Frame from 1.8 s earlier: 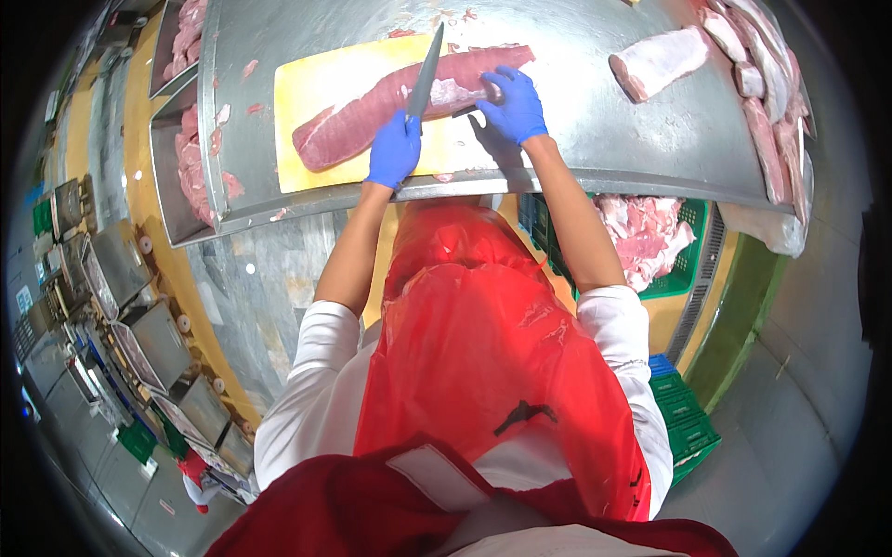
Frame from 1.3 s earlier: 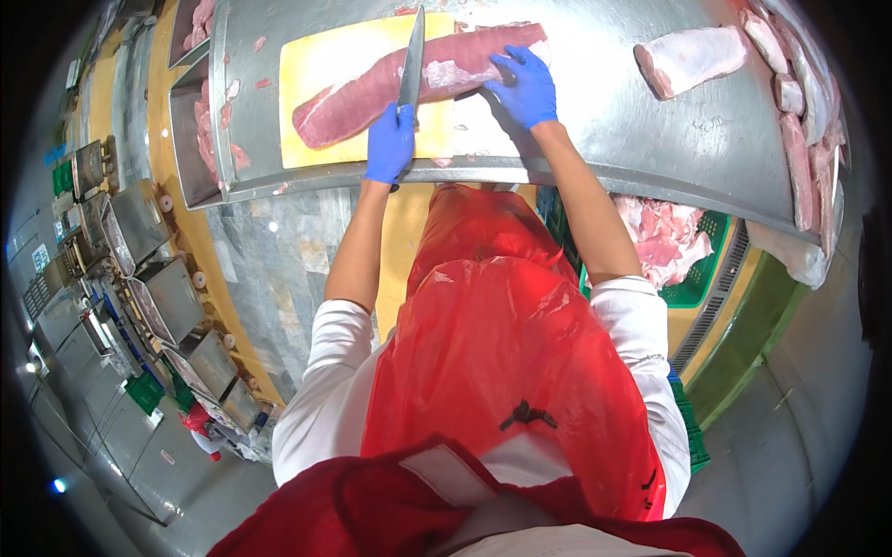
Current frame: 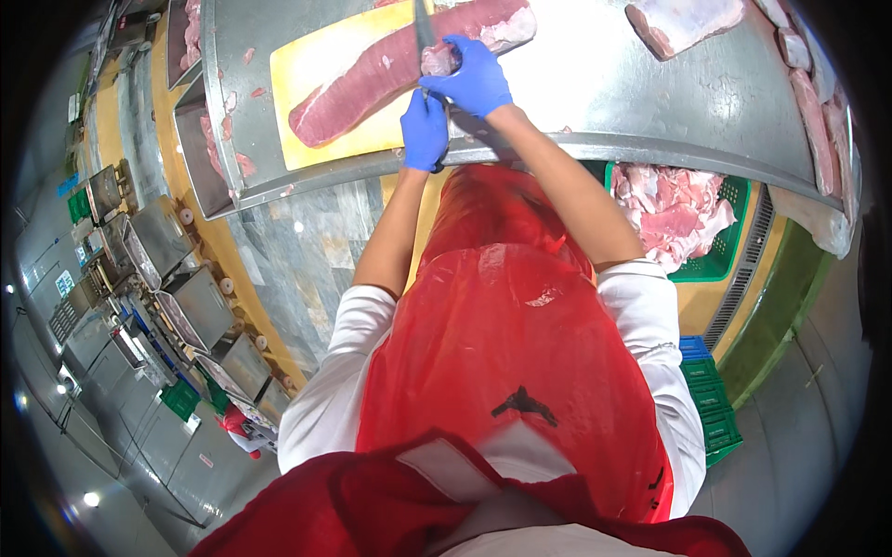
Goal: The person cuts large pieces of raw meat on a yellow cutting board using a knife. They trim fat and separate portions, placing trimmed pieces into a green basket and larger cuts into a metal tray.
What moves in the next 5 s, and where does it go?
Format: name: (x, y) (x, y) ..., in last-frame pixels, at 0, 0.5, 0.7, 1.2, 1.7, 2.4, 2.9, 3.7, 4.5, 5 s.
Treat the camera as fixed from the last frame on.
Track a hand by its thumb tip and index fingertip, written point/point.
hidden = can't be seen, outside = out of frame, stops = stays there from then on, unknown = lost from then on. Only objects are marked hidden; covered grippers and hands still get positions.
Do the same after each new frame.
large black-handled knife: (425, 49) (376, 91) (446, 61) (468, 68) (485, 47) (510, 16) (542, 26) (419, 92) (414, 68) (353, 72)
fatty strip of meat trimming: hidden (505, 30) (503, 35) (508, 39) (516, 33) outside outside (721, 205) hidden hidden
left hand: (432, 95)/(431, 97) (387, 119)/(396, 124) (442, 83)/(439, 89) (474, 88)/(465, 90) (492, 65)/(484, 64) (526, 47)/(519, 49) (560, 52)/(550, 48) (427, 118)/(431, 124) (427, 74)/(434, 89) (373, 82)/(389, 91)
right hand: (428, 75)/(449, 42) (462, 59)/(468, 52) (471, 56)/(482, 57) (490, 53)/(507, 54) (512, 35)/(526, 43) outside outside (727, 251)/(722, 251) (474, 52)/(483, 30) (502, 82)/(496, 64)

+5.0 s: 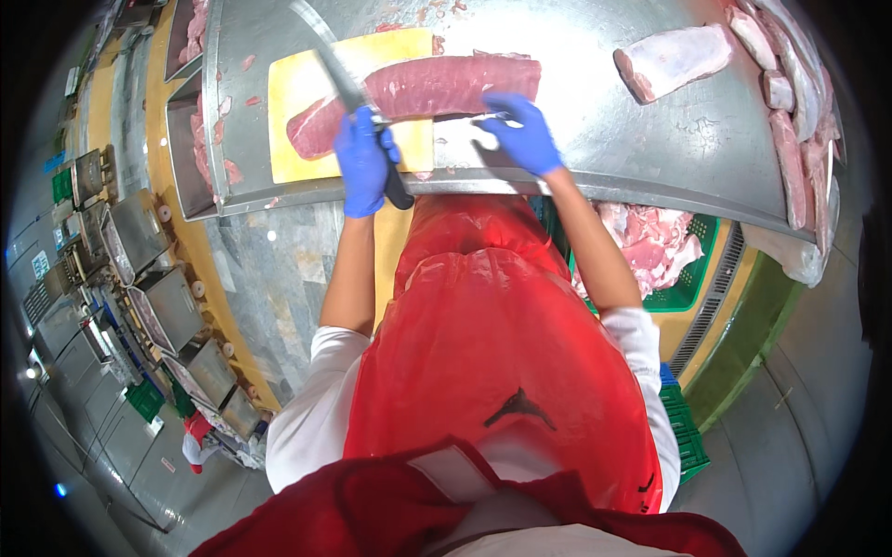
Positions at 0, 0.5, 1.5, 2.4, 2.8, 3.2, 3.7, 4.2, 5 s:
large black-handled knife: (353, 97) (416, 113) (460, 114) (502, 79) (453, 24) (483, 82) (461, 82) (492, 77) (379, 125)
left hand: (371, 110)/(384, 120) (414, 155)/(408, 133) (466, 136)/(456, 145) (514, 79)/(521, 91) (460, 16)/(472, 34) (484, 96)/(481, 105) (467, 97)/(467, 106) (497, 93)/(490, 100) (385, 143)/(387, 151)
right hand: (489, 119)/(486, 100) (513, 130)/(519, 121) (570, 185)/(567, 172) (579, 186)/(577, 174) (527, 95)/(531, 76) (510, 66)/(513, 61) (500, 72)/(499, 64) (510, 64)/(514, 62) (399, 95)/(402, 83)

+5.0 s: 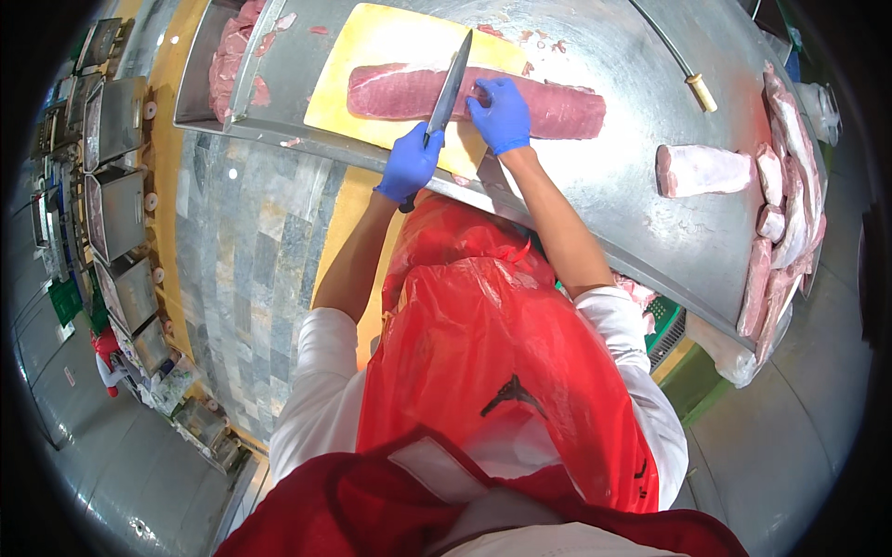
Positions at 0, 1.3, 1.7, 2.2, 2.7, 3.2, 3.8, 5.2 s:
large black-handled knife: (440, 114) (341, 162) (338, 133) (353, 89) (442, 123) (514, 184) (488, 170) (492, 164)
long lean pork loin: (471, 99) (471, 99) (471, 99) (474, 118) (482, 132) stops
left hand: (439, 134)/(435, 142) (353, 187)/(357, 198) (349, 150)/(343, 141) (336, 135)/(340, 115) (412, 148)/(432, 121) (490, 212)/(505, 191) (463, 200)/(475, 179) (475, 192)/(480, 168)
right hand: (472, 97)/(479, 87) (644, 351)/(645, 356) (533, 131)/(551, 98) (523, 159)/(547, 124) (533, 209)/(555, 206) (514, 205)/(534, 200) (514, 204)/(532, 196) (536, 207)/(547, 186)

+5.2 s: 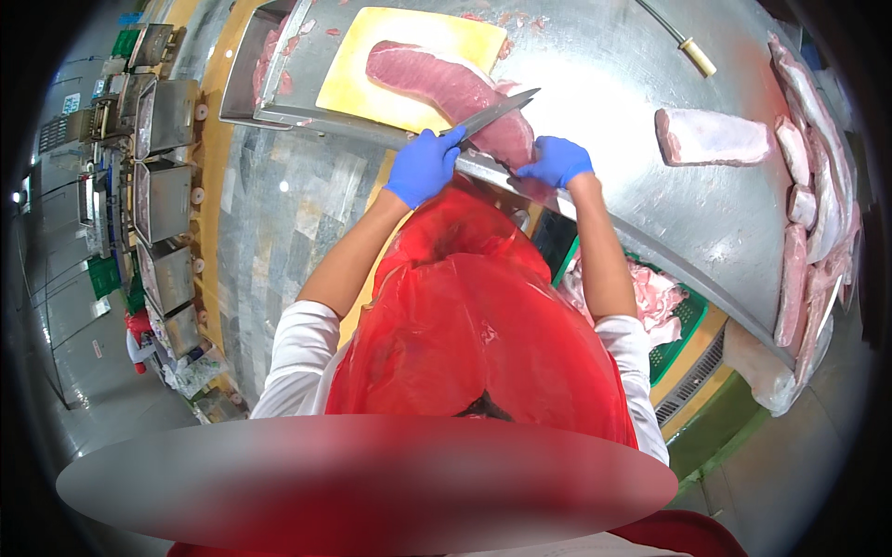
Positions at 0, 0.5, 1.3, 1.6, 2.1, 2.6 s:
large black-handled knife: (471, 125) (486, 125) (491, 101) (477, 102) (466, 98) (460, 83)
long lean pork loin: (463, 96) (479, 106) stops
left hand: (455, 152)/(460, 131) (470, 154)/(476, 131) (489, 123)/(489, 110) (479, 123)/(476, 109) (464, 121)/(464, 106) (461, 98)/(460, 88)
right hand: (525, 173)/(540, 155) (502, 100)/(508, 94) (502, 91)/(502, 92) (500, 85)/(501, 86) (506, 86)/(503, 86) (489, 72)/(502, 80)

